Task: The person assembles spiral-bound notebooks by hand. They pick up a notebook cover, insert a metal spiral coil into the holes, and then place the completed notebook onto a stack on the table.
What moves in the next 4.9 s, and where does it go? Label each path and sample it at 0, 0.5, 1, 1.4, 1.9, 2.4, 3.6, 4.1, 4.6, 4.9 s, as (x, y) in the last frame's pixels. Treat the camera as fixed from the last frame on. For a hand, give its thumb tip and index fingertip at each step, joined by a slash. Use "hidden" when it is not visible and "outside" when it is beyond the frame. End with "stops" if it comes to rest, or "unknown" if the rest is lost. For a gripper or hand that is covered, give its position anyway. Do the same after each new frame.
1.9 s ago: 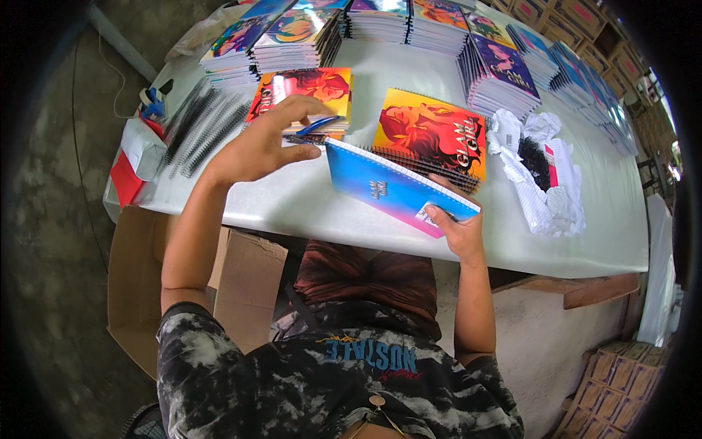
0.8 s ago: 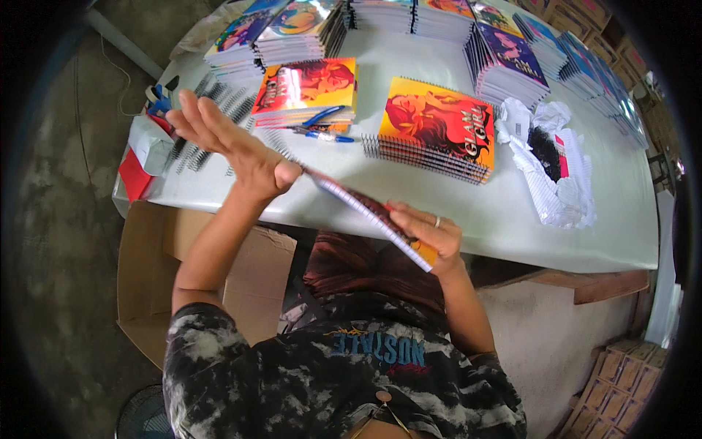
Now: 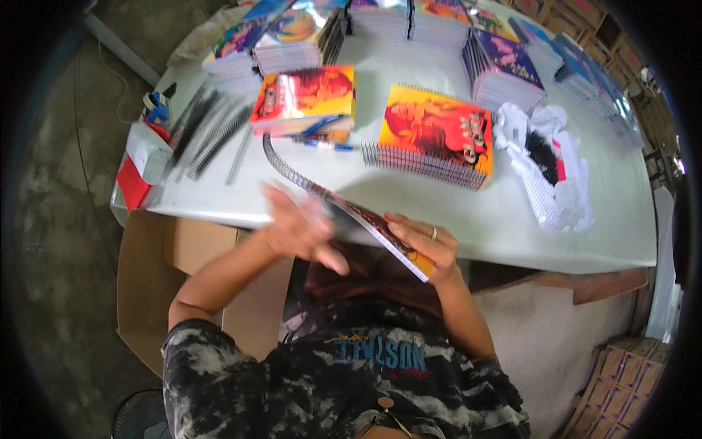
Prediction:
Glam Girl notebook: (375, 230) (366, 224) (364, 213) (366, 231) (368, 236) (362, 210) (330, 197) (374, 240) (459, 226) (399, 273)
metal spiral coil: (294, 176) (274, 168) (315, 177) (309, 184) (303, 193) (311, 174) (316, 172) (379, 180) (458, 194) (415, 233)
left hand: (339, 267)/(306, 202) (356, 249)/(312, 179) (346, 170)/(297, 105) (352, 244)/(316, 171) (351, 259)/(315, 187) (377, 275)/(361, 191) (385, 292)/(383, 208) (395, 253)/(369, 168) (394, 277)/(396, 212) (396, 231)/(395, 222)
right hand: (393, 240)/(391, 221) (394, 241)/(389, 222) (399, 226)/(393, 206) (391, 234)/(379, 217) (387, 237)/(374, 220) (388, 230)/(384, 203) (368, 230)/(366, 192) (361, 231)/(357, 194) (370, 288)/(401, 206) (414, 244)/(416, 229)

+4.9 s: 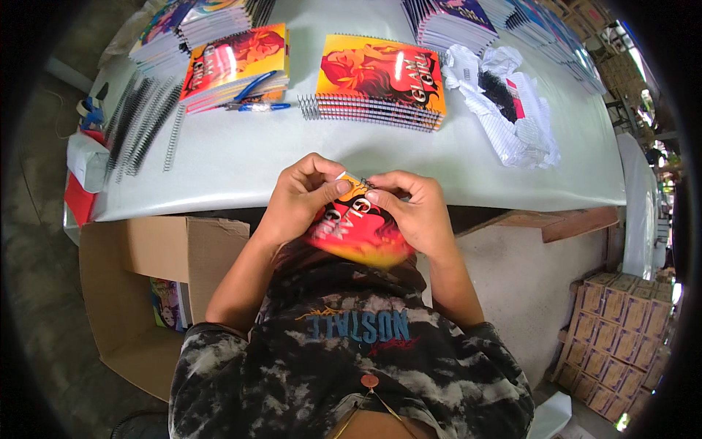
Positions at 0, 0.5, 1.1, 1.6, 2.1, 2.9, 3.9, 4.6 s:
Glam Girl notebook: (358, 228) (356, 225) (370, 236) (361, 224) (356, 221) (412, 90) (377, 63) (377, 63)
Glam Girl notebook: (235, 59) (235, 59) (235, 59) (235, 59) (235, 59) (235, 59) (235, 58) (335, 137)
metal spiral coil: (367, 183) (372, 216) (370, 213) (368, 211) (382, 208) (436, 21) (381, 33) (381, 33)
left hand: (346, 183)/(344, 174) (350, 212)/(351, 205) (362, 234)/(365, 229) (353, 217)/(356, 207) (349, 206)/(352, 196) (330, 58)/(312, 43) (228, 80)/(236, 60) (274, 148)/(257, 113)
right hand: (369, 195)/(368, 179) (359, 223)/(358, 200) (353, 252)/(351, 217) (361, 222)/(364, 211) (364, 211)/(367, 197) (540, 126)/(537, 97) (436, 93)/(443, 81) (396, 132)/(395, 115)

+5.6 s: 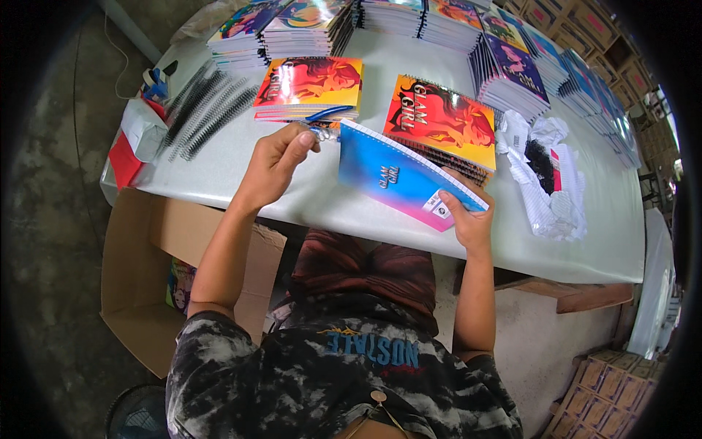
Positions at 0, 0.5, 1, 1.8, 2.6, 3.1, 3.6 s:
Glam Girl notebook: (408, 179) (407, 181) (407, 185) (399, 192) (370, 211) (359, 219) (369, 217)
metal spiral coil: (316, 132) (276, 179) (272, 164) (332, 133) (314, 150) (307, 179) (326, 179)
left hand: (303, 130)/(309, 147) (323, 116)/(311, 151) (329, 117)/(321, 131) (331, 142)/(345, 115) (343, 216)/(308, 133) (341, 223)/(284, 132) (354, 277)/(351, 206)
right hand: (441, 193)/(442, 172) (440, 197)/(439, 176) (442, 200)/(438, 180) (433, 210)/(428, 187) (399, 235)/(401, 211) (388, 241)/(387, 217) (390, 233)/(390, 210)

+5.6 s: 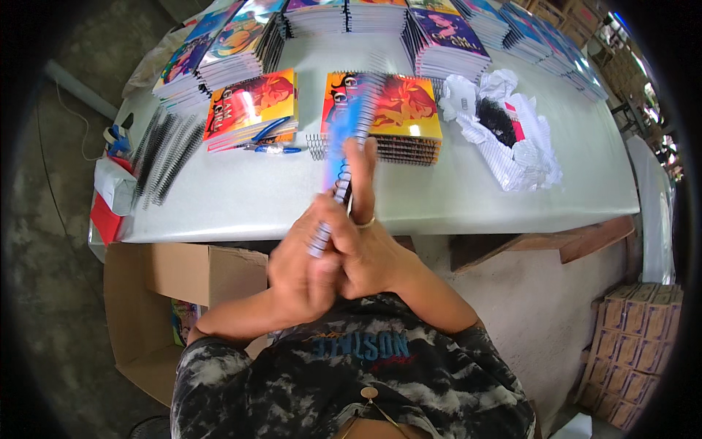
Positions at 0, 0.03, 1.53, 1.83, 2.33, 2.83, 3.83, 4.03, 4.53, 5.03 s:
Glam Girl notebook: (346, 159) (339, 183) (384, 98) stops
Glam Girl notebook: (252, 103) (252, 103) (257, 99) (249, 102) (261, 108) (327, 172) (336, 172) (339, 168) (355, 160) (353, 161)
metal spiral coil: (353, 154) (356, 157) (371, 128) stops
metal spiral coil: hidden hidden hidden hidden hidden hidden (181, 156) (175, 153) (154, 138) (230, 197)
left hand: (329, 260)/(319, 200) (316, 239)/(313, 192) (268, 111)/(263, 94) (225, 131)/(228, 118) (244, 124)/(239, 120) (251, 178)/(221, 154) (169, 189)/(162, 186) (165, 177)/(159, 176) (135, 140)/(148, 128) (261, 133)/(266, 152)
right hand: (306, 256)/(308, 194) (314, 244)/(313, 183) (429, 130)/(450, 116) (430, 142)/(461, 127) (375, 175)/(386, 152) (365, 174)/(365, 159) (372, 181)/(365, 161) (376, 180)/(370, 159) (387, 173)/(384, 150) (387, 171)/(381, 152)

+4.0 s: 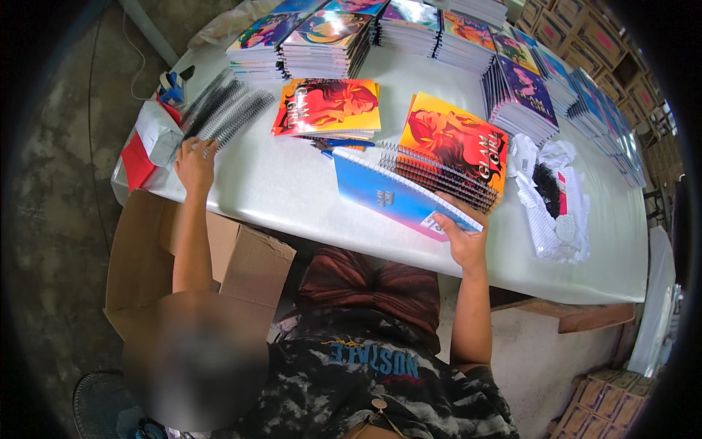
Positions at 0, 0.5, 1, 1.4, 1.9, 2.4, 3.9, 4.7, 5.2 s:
Glam Girl notebook: (404, 195) (420, 192) (421, 194) (421, 197) (412, 212) (410, 232) (409, 239) (392, 246) (400, 241)
metal spiral coil: (230, 123) (220, 102) (285, 188) (349, 142) (345, 160) (317, 162) (334, 179) (335, 196) (299, 165)
left hand: (214, 144)/(208, 140) (201, 97)/(217, 90) (341, 137)/(338, 157) (346, 157)/(357, 133) (338, 172)/(350, 147) (345, 244)/(351, 196) (369, 254)/(363, 194) (347, 238)/(299, 144) (354, 264)/(335, 199)
right hand: (436, 218)/(437, 197) (446, 213)/(450, 192) (447, 212)/(448, 193) (444, 218)/(443, 198) (436, 231)/(432, 211) (421, 246)/(422, 225) (411, 249)/(414, 228) (398, 254)/(398, 232) (405, 245)/(401, 226)

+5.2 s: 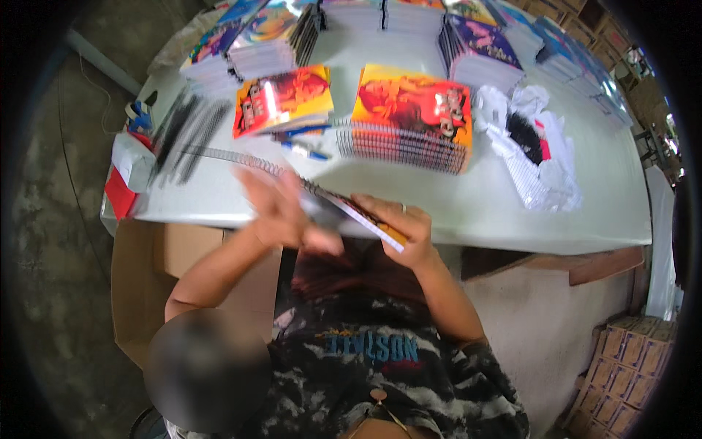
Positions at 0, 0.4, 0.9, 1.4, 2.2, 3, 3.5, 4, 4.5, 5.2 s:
Glam Girl notebook: (351, 213) (353, 204) (352, 203) (338, 200) (326, 195) (330, 202) (374, 207) (383, 225) (414, 187) (413, 104)
metal spiral coil: (252, 161) (263, 158) (266, 155) (295, 169) (284, 162) (296, 169) (395, 166) (420, 202) (462, 178) (425, 75)
left hand: (327, 247)/(288, 186) (341, 179)/(325, 148) (348, 166)/(316, 160) (349, 265)/(334, 194) (364, 261)/(325, 168) (375, 270)/(356, 203) (322, 238)/(329, 200) (361, 186)/(361, 176) (380, 165)/(384, 142) (359, 104)/(351, 121)
right hand: (372, 218)/(361, 199) (371, 207)/(366, 183) (367, 207)/(359, 185) (370, 216)/(359, 189) (346, 222)/(337, 191) (344, 222)/(341, 185) (339, 258)/(354, 187) (380, 205)/(392, 195) (439, 171)/(457, 151) (464, 125)/(467, 120)

